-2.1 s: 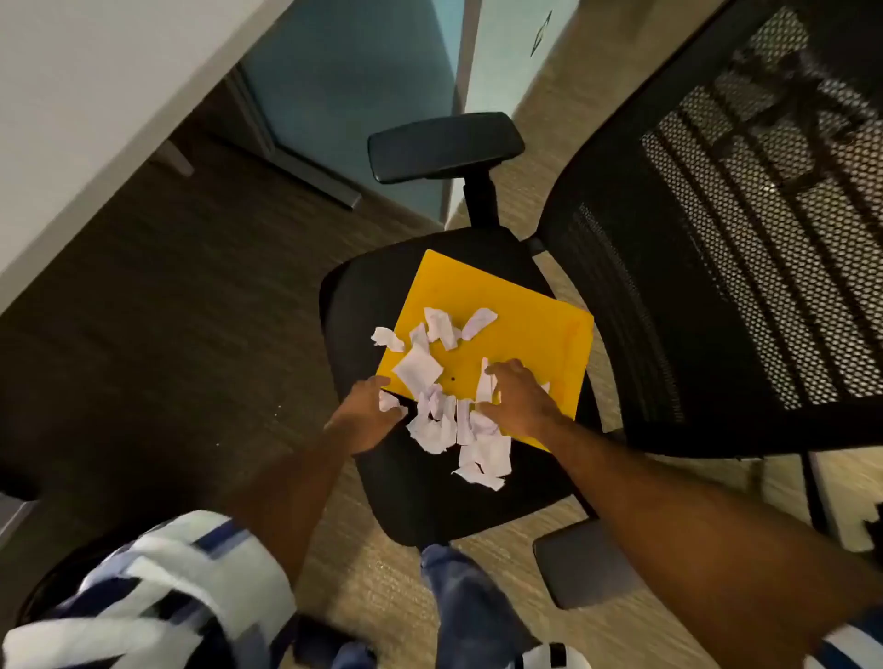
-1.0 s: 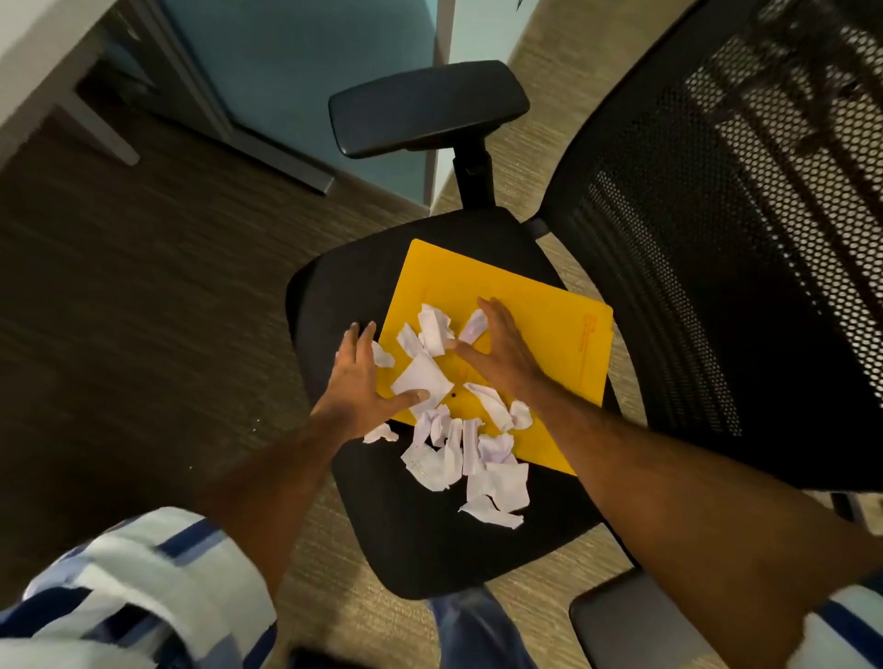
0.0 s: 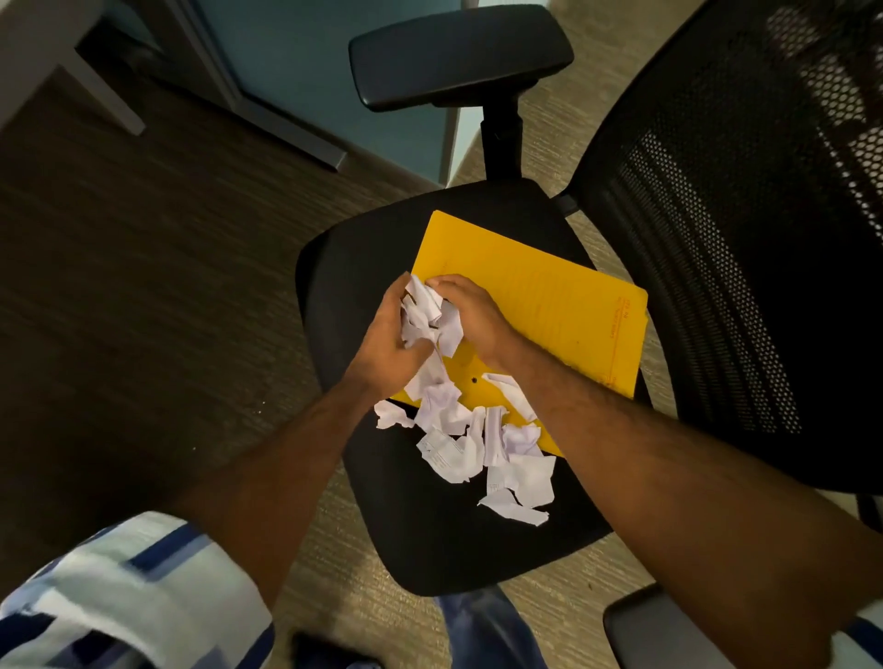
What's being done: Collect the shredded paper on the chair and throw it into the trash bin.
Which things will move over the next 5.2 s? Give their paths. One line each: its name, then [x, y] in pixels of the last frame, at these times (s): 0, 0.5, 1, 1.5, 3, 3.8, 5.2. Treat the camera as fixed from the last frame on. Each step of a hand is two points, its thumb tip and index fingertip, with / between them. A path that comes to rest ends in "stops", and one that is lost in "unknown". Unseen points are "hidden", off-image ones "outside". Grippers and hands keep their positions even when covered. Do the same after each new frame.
wad of white paper scraps: [430, 317] [440, 272] [366, 324] [208, 458] [122, 618] stops
left hand: [430, 339]/[413, 280] [422, 252]/[421, 231] [341, 311]/[331, 299] [99, 514]/[77, 512] outside [269, 549]/[253, 517] [431, 422]/[371, 385]
right hand: [437, 286]/[427, 285] [456, 249]/[435, 248] [350, 308]/[333, 307] [108, 504]/[81, 511] [149, 655]/[156, 636] [312, 503]/[315, 485] [434, 422]/[437, 322]

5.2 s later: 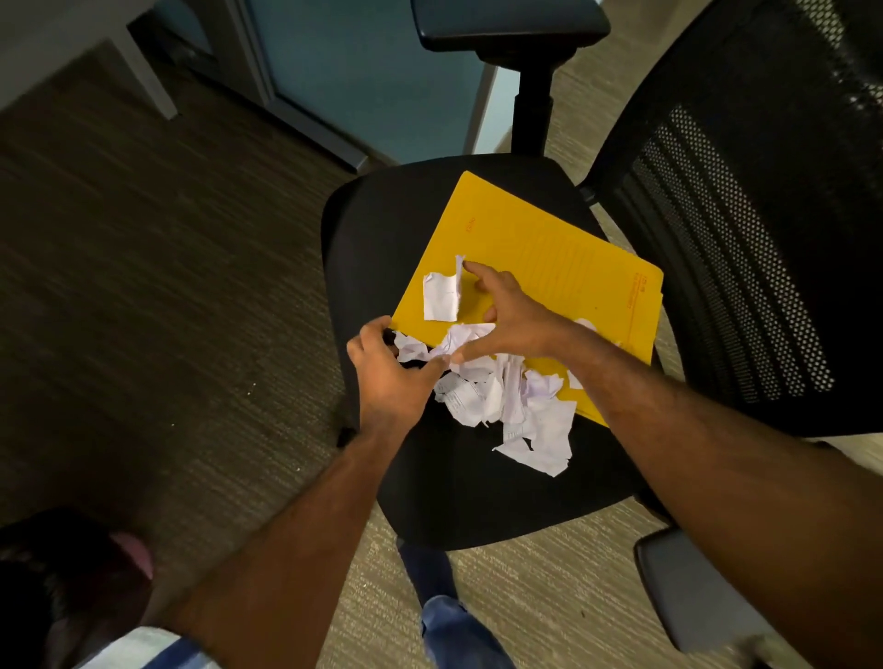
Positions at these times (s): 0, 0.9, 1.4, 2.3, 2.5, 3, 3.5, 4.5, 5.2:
white paper scraps with a square piece: [444, 328] [462, 311] [462, 282] [342, 333] [272, 385] [97, 549] outside [47, 599] [47, 599]
left hand: [449, 360]/[390, 319] [409, 323]/[388, 280] [435, 294]/[429, 261] [307, 360]/[288, 322] [224, 428]/[197, 379] outside outside outside [263, 463]/[265, 423]
right hand: [453, 357]/[463, 263] [487, 319]/[487, 300] [501, 276]/[498, 263] [342, 340]/[337, 317] [245, 406]/[236, 386] outside outside [119, 556]/[124, 550] [328, 457]/[325, 443]

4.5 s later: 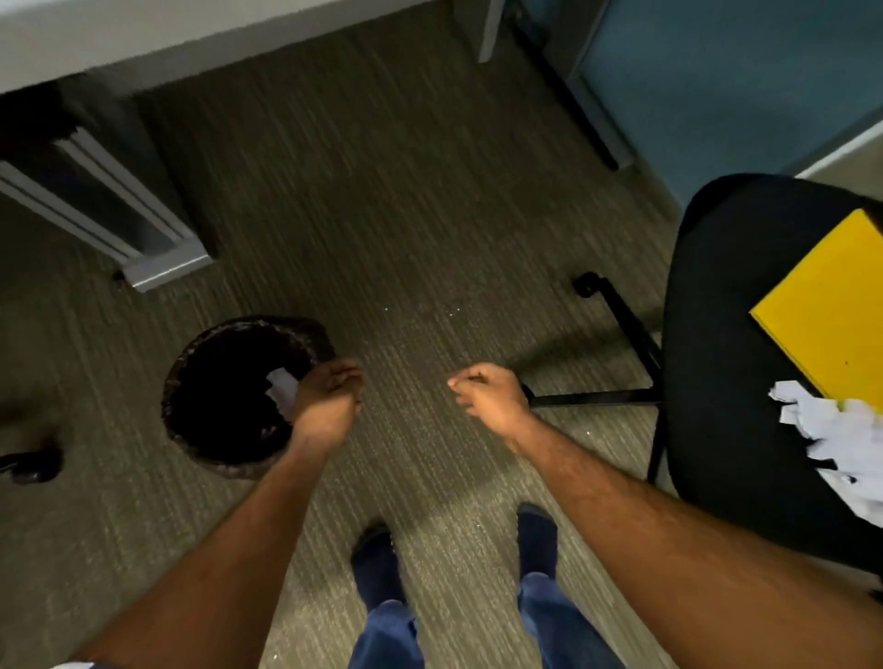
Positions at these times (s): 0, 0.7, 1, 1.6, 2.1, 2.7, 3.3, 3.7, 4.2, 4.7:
bunch of torn white paper strips: [814, 414] [814, 414] [814, 414] [821, 420] [841, 370] [795, 359] [544, 349] [361, 383] [238, 415] [260, 408]
left hand: [355, 384]/[360, 367] [614, 371]/[625, 340] [751, 402]/[764, 360] [818, 456]/[810, 390] [862, 408]/[850, 347] [799, 389]/[804, 346] [539, 364]/[539, 334] [362, 394]/[349, 368] [212, 410]/[191, 380] [260, 407]/[249, 382]
right hand: [450, 383]/[452, 381] [691, 394]/[686, 381] [814, 417]/[819, 379] [833, 446]/[846, 384] [837, 399]/[863, 339] [802, 365]/[816, 329] [553, 355]/[557, 319] [374, 385]/[371, 351] [250, 379]/[247, 355] [345, 396]/[349, 370]

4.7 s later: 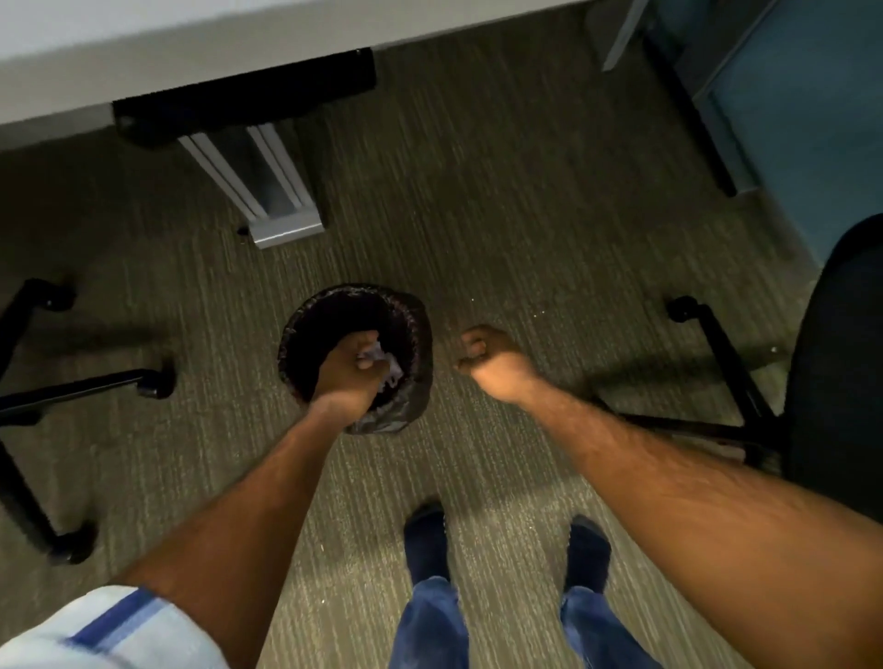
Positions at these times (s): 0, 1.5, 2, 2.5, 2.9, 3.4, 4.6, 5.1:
bunch of crumpled white paper scraps: outside outside outside outside outside outside [644, 369] [455, 350]
left hand: [386, 363]/[377, 339] outside outside outside outside outside [697, 379]/[695, 353] [455, 361]/[465, 346]
right hand: [459, 368]/[464, 345] outside outside outside outside outside [711, 373]/[712, 361] [462, 355]/[463, 339]

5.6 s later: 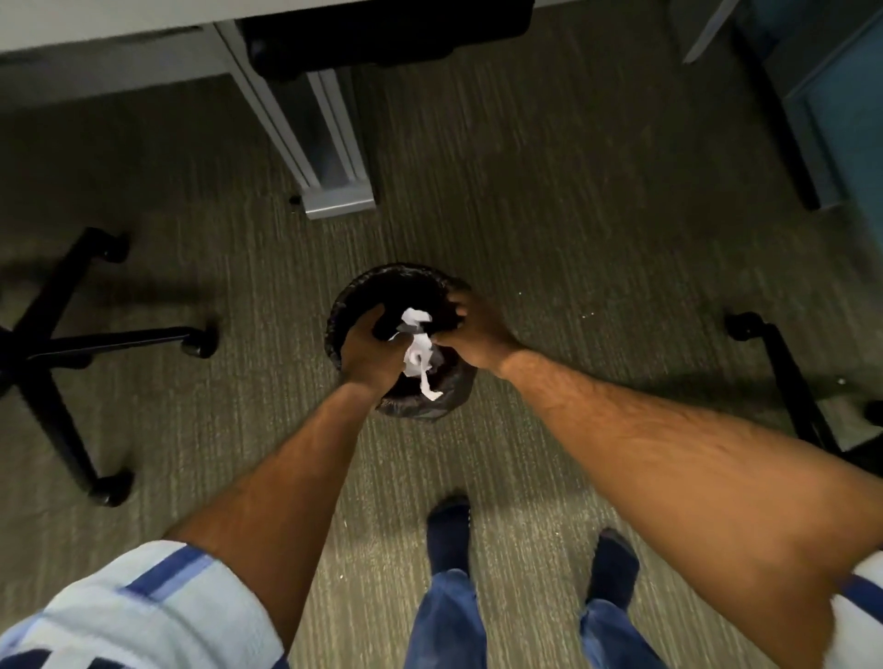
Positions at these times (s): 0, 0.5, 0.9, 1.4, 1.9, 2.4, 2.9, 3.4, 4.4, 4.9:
small white paper scrap: outside outside outside outside outside outside outside outside [441, 356] [410, 349]
long white paper scrap: outside outside outside outside outside outside outside outside [462, 357] [418, 363]
left hand: [409, 332]/[387, 306] [440, 365]/[436, 352] [559, 384]/[564, 371] outside outside outside outside outside [455, 364]/[454, 346] [404, 347]/[382, 323]
right hand: [434, 339]/[451, 299] [498, 376]/[503, 364] [633, 405]/[636, 394] outside outside outside outside outside [458, 357]/[456, 354] [449, 347]/[465, 328]

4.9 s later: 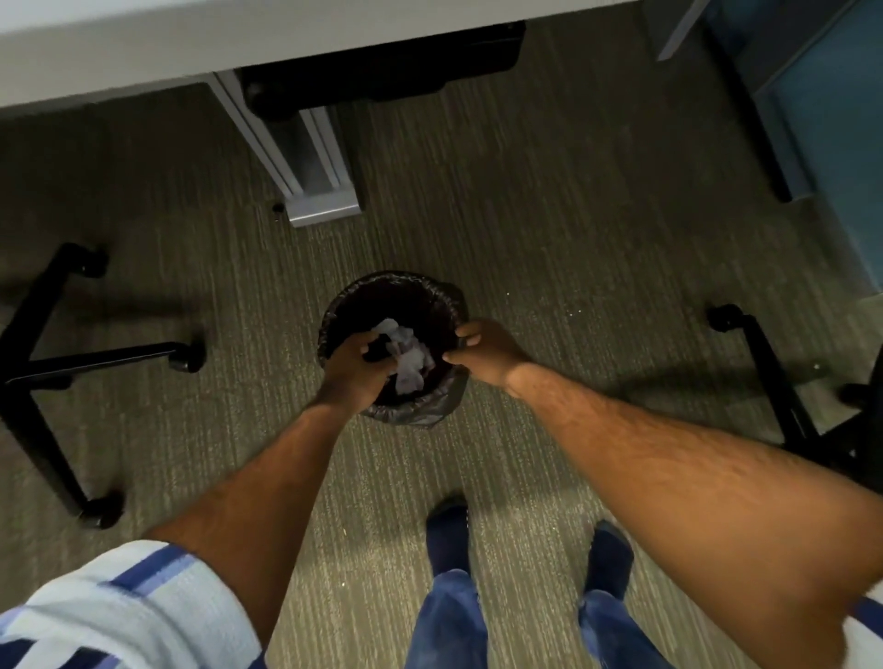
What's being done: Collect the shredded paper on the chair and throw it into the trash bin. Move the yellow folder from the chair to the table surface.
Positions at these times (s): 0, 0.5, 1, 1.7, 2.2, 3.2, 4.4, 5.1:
left hand: [399, 357]/[375, 334] [500, 370]/[495, 351] [722, 398]/[709, 374] outside outside outside outside outside
right hand: [443, 356]/[458, 336] [566, 389]/[569, 375] [818, 441]/[811, 420] outside outside outside outside outside

